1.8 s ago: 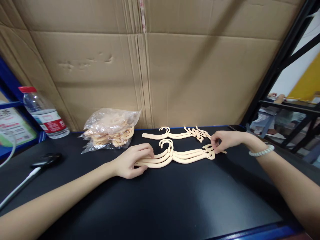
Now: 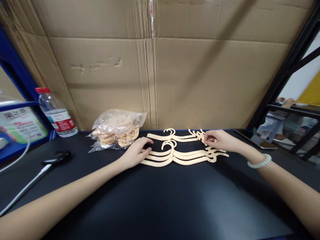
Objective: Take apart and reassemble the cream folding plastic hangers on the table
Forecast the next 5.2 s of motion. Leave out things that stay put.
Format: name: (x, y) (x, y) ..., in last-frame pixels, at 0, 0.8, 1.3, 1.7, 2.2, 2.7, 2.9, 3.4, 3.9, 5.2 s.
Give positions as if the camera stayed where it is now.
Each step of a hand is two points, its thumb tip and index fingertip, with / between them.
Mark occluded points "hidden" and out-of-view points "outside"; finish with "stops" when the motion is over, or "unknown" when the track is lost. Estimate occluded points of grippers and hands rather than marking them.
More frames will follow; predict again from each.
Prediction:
cream folding plastic hanger: (172, 137) (172, 137) (170, 138) (169, 136) (170, 134) (170, 129) (170, 130) (171, 133) (172, 135) (173, 154)
cream hanger end piece: hidden (206, 136) (204, 130) (206, 127) (201, 121) (207, 121) (212, 129) (207, 130) (204, 131) (213, 159)
left hand: (150, 148)/(152, 145) (151, 142)/(155, 136) (149, 142)/(151, 141) (148, 142)/(149, 143) (147, 140)/(144, 140) (150, 140)/(142, 141) (151, 141)/(142, 142) (151, 141)/(142, 142) (151, 141)/(142, 142) (153, 161)/(153, 160)
right hand: (205, 142)/(206, 144) (204, 139)/(198, 142) (208, 128)/(203, 127) (213, 123)/(211, 122) (208, 123)/(208, 123) (205, 130)/(207, 128) (200, 130)/(202, 131) (200, 136)/(205, 135) (198, 140)/(203, 139) (214, 121)/(219, 129)

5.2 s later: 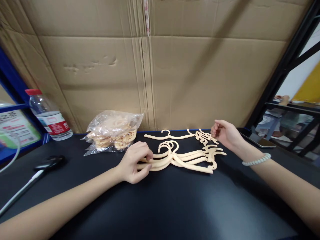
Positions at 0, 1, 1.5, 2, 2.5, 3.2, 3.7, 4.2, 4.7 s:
cream folding plastic hanger: (171, 156) (172, 167) (169, 160) stops
cream hanger end piece: hidden hidden hidden hidden hidden (201, 135) (203, 133) (204, 126) (199, 124)
left hand: (151, 164)/(150, 163) (160, 182)/(155, 181) (154, 167)/(154, 167) (156, 167)/(157, 159) (156, 165)/(157, 157) (150, 141)/(153, 136) (147, 141)/(150, 140) (145, 142)/(148, 142) (142, 140)/(147, 142)
right hand: (213, 121)/(218, 128) (193, 187)/(204, 176) (195, 156)/(197, 156) (202, 169)/(189, 150) (197, 164)/(192, 152) (201, 145)/(198, 141) (203, 135)/(201, 137) (209, 125)/(208, 125) (206, 125)/(208, 124)

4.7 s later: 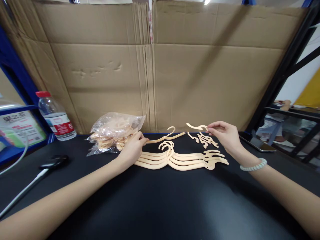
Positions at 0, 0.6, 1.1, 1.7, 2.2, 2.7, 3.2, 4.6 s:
cream folding plastic hanger: (166, 137) (170, 132) (169, 133) (172, 137) (168, 131) (166, 136) (170, 159) (170, 157)
cream hanger end piece: (199, 127) (212, 127) (206, 131) (204, 133) (205, 131) (210, 133) (208, 165) (215, 160)
left hand: (144, 141)/(148, 143) (146, 144)/(150, 143) (146, 143)/(150, 144) (144, 143)/(150, 143) (150, 144)/(153, 142) (150, 148)/(150, 149) (147, 155)/(147, 156) (159, 162)/(158, 165)
right hand: (206, 128)/(209, 127) (202, 132)/(206, 132) (199, 136)/(201, 139) (197, 142)/(202, 142) (196, 137)/(199, 136) (209, 124)/(208, 130) (235, 112)/(228, 127) (243, 130)/(242, 130)

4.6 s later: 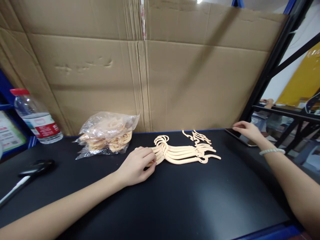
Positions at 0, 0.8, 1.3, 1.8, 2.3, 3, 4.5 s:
left hand: (154, 162)/(154, 165) (152, 161)/(154, 164) (153, 160)/(154, 164) (156, 166)/(158, 157) (156, 162)/(159, 152) stops

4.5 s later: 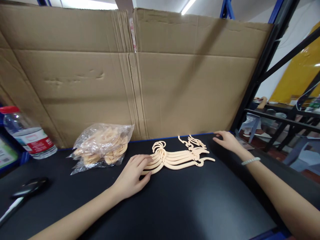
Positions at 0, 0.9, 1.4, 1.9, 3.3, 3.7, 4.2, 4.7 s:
cream folding plastic hanger: (163, 164) (163, 164) (163, 164) (165, 165) (176, 160) (176, 163) (175, 154) (172, 164)
cream hanger end piece: (203, 160) (203, 160) (203, 160) (203, 160) hidden hidden hidden (222, 173)
cream hanger end piece: (193, 141) (190, 134) (142, 174) (132, 168) (130, 166) (126, 168) (121, 172) (122, 171)
left hand: (148, 172)/(154, 164) (152, 180)/(157, 172) (155, 182)/(153, 185) (147, 175)/(142, 179) (141, 171)/(137, 175) (141, 175)/(133, 178) (141, 171)/(135, 177) (152, 218)/(165, 211)
right hand: (214, 138)/(213, 135) (199, 136)/(197, 138) (161, 178)/(159, 182) (173, 172)/(171, 170) (180, 160)/(175, 158) (179, 165)/(173, 164) (180, 162)/(177, 152) (176, 168)/(172, 164)

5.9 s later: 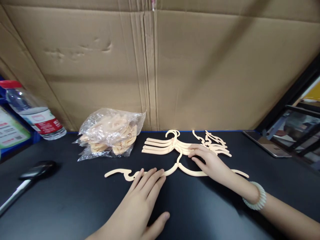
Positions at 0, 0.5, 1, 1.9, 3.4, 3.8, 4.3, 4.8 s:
cream folding plastic hanger: (174, 147) (174, 148) (174, 148) (174, 148) (195, 142) (195, 149) (195, 152) (191, 152)
cream folding plastic hanger: (178, 163) (180, 175) stops
cream hanger end piece: (122, 173) (123, 180) (123, 180) (123, 180) (123, 180) (123, 180) hidden hidden
cream hanger end piece: (216, 138) (216, 138) (218, 139) (197, 152) (125, 157) (128, 158) (131, 159) (127, 163)
left hand: (161, 211)/(170, 179) (162, 210)/(171, 181) (162, 211)/(172, 184) (173, 212)/(178, 189) (146, 164)/(141, 162) (144, 164)/(140, 166) (148, 168)/(141, 168) (144, 175)/(134, 174)
right hand: (194, 157)/(189, 158) (223, 135)/(220, 135) (222, 140)/(223, 143) (203, 147)/(204, 146) (210, 143)/(209, 143) (210, 147)/(206, 147) (210, 148)/(207, 148) (209, 151)/(206, 152)

